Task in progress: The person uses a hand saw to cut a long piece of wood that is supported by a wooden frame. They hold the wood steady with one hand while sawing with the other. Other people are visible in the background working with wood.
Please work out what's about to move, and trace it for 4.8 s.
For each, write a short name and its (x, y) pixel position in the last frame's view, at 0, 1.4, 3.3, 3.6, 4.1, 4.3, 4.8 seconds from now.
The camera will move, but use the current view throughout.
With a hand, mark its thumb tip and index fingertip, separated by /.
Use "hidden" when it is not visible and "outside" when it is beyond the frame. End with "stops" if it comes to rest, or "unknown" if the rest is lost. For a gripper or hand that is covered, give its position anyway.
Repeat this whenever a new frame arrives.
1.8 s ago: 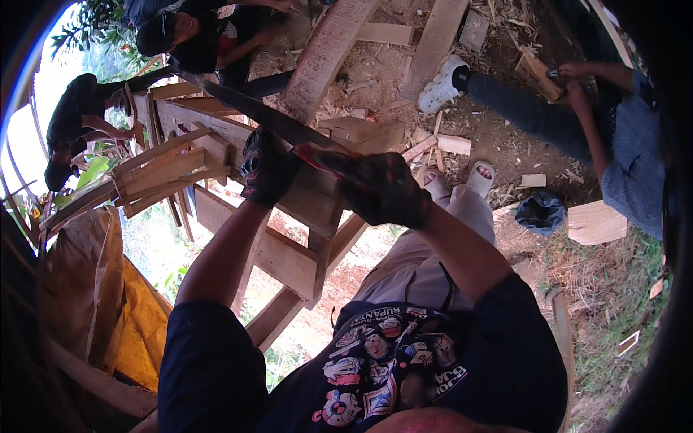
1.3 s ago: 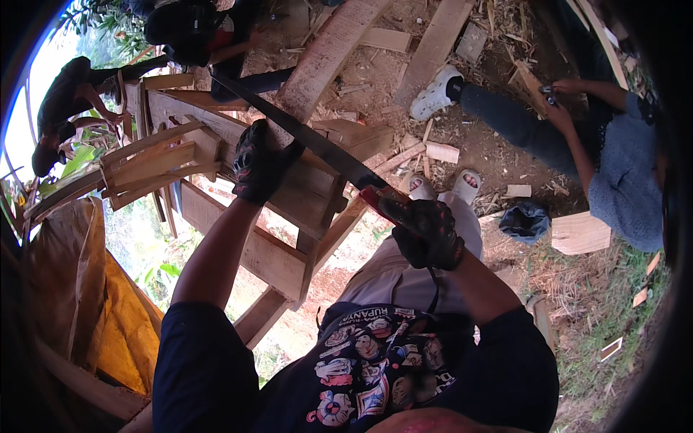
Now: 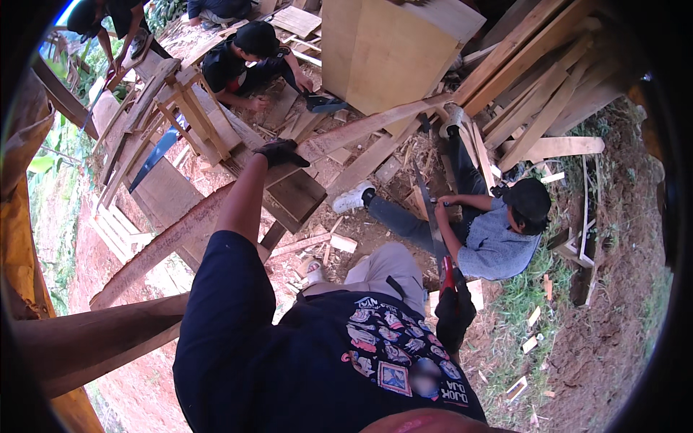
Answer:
hand saw with red handle: (435, 229) (444, 245) (325, 162) (339, 185) (321, 157) (327, 168) (320, 162)
long narrow wooden plank with bark edge: (284, 160) (295, 187) (292, 195) stops
left hand: (304, 171)/(291, 149) (327, 184)/(301, 157) (296, 169)/(285, 157) stops
right hand: (448, 290)/(453, 279) (452, 294)/(460, 274) (357, 210)/(354, 197) (375, 229)/(371, 215) (353, 198)/(349, 185) (358, 217)/(355, 201) (351, 210)/(349, 192)

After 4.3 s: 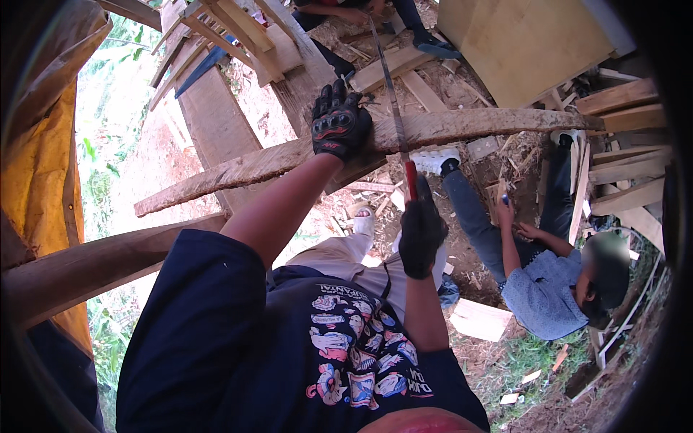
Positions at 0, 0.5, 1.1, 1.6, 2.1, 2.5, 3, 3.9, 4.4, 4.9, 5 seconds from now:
hand saw with red handle: (398, 128) (391, 117) (402, 163) (401, 156) (407, 173) (399, 103) (459, 177) (377, 91) (383, 105) (418, 203) (429, 223)
left hand: (363, 113)/(355, 89) (362, 115)/(354, 89) (360, 115)/(351, 91) (362, 114)/(353, 91) (363, 114)/(355, 92) (390, 136)/(375, 114) (389, 156)/(381, 127) (390, 145)/(378, 130) (389, 141)/(374, 126) (391, 140)/(377, 122) (391, 139)/(377, 115)
right hand: (414, 207)/(419, 184) (408, 195)/(415, 171) (408, 238)/(417, 215) (410, 229)/(416, 206) (420, 245)/(425, 222) (428, 176)/(425, 174) (470, 274)/(483, 250) (416, 143)/(416, 120) (417, 163)/(420, 136) (442, 300)/(448, 273) (447, 326)/(457, 301)

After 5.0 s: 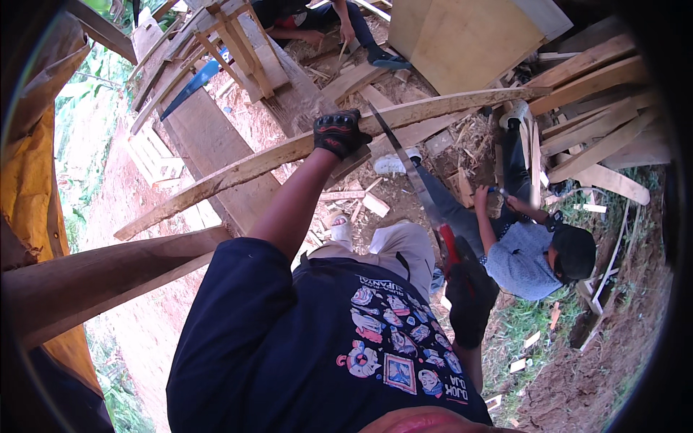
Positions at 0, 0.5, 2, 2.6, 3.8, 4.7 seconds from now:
hand saw with red handle: (420, 188) (405, 132) (409, 172) (418, 179) (385, 148) (367, 96)
right hand: (455, 266)/(456, 245) (425, 200)/(432, 178) (440, 234)/(444, 212) (442, 248)/(454, 225) (412, 204)/(408, 192) (406, 143)/(402, 136)

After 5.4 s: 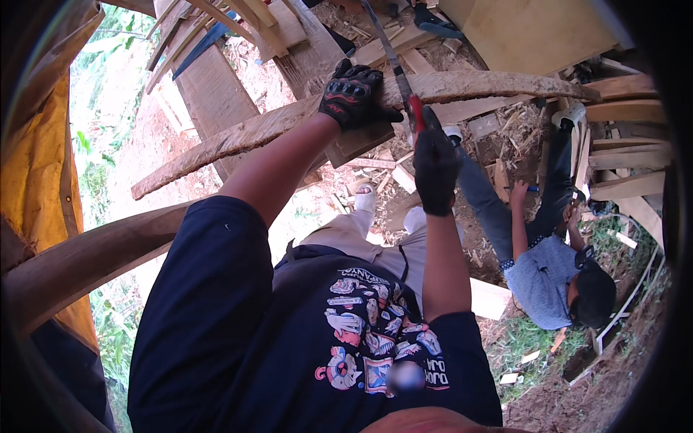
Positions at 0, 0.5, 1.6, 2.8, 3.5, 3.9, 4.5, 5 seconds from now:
hand saw with red handle: (397, 71) (395, 73) (413, 113) (477, 172) (488, 188) (475, 101) (425, 49) (427, 76)
long narrow wooden plank with bark edge: (352, 101) (350, 99) (353, 98) (367, 76) (350, 62) (338, 69) (339, 68) (341, 74)
left hand: (397, 118)/(378, 78) (397, 119)/(378, 80) (398, 119)/(377, 83) (388, 84)/(379, 78) (384, 78)/(376, 64) (364, 94)/(361, 66) (369, 94)/(369, 60) (370, 94)/(363, 66)
right hand: (421, 147)/(422, 137) (423, 149)/(421, 139) (430, 191)/(428, 183) (474, 239)/(483, 225) (471, 249)/(493, 229) (483, 159)/(493, 136) (437, 87)/(439, 73) (440, 127)/(440, 111)

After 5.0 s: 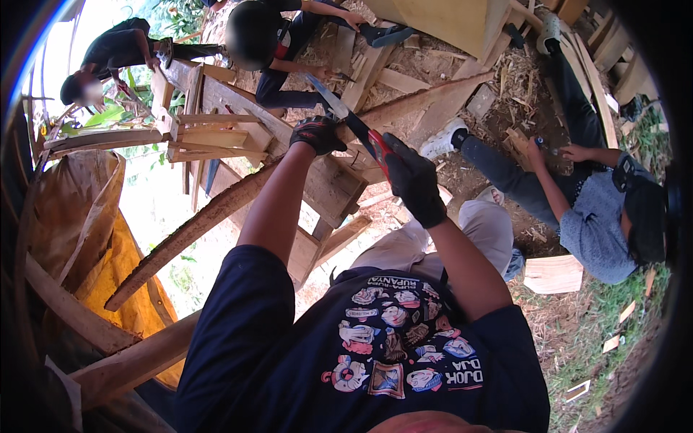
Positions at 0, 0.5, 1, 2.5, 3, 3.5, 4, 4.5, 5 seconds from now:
hand saw with red handle: (355, 124) (338, 109) (380, 145) (339, 108) (347, 113) (363, 125) (363, 123) (456, 172) (473, 172)
long narrow wooden plank with bark edge: (314, 146) (313, 146) (317, 148) (316, 149) (329, 147) (338, 157) (340, 156) (339, 155) (315, 166)
left hand: (343, 151)/(330, 127) (342, 150)/(331, 129) (339, 143)/(333, 132) (342, 140)/(336, 130) (346, 131)/(345, 126) (369, 151)/(351, 139) (379, 153)/(354, 137) (369, 161)/(353, 137) (336, 164)/(337, 153)
right hand: (389, 160)/(385, 145) (370, 126)/(367, 110) (424, 184)/(419, 166) (368, 129)/(367, 118) (384, 133)/(377, 116) (404, 145)/(397, 131) (402, 140)/(393, 117) (484, 232)/(487, 220) (506, 235)/(503, 219)

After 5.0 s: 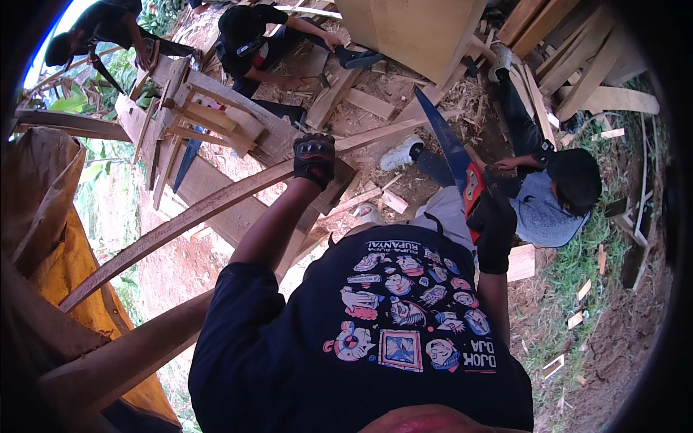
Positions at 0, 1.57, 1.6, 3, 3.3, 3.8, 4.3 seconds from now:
hand saw with red handle: (455, 154) (374, 163) (372, 162) (365, 176) (333, 133) (331, 133) (335, 137)
left hand: (326, 158)/(326, 148) (318, 133)/(311, 128) (318, 132)/(312, 126) (320, 138)/(314, 136) (322, 135)/(316, 132) (326, 133)/(320, 135) (328, 134)/(321, 135)
right hand: (485, 197)/(479, 188) (407, 218)/(411, 195) (407, 219)/(410, 195) (398, 220)/(393, 202) (363, 173)/(357, 154) (366, 177)/(363, 158) (367, 176)/(362, 158)

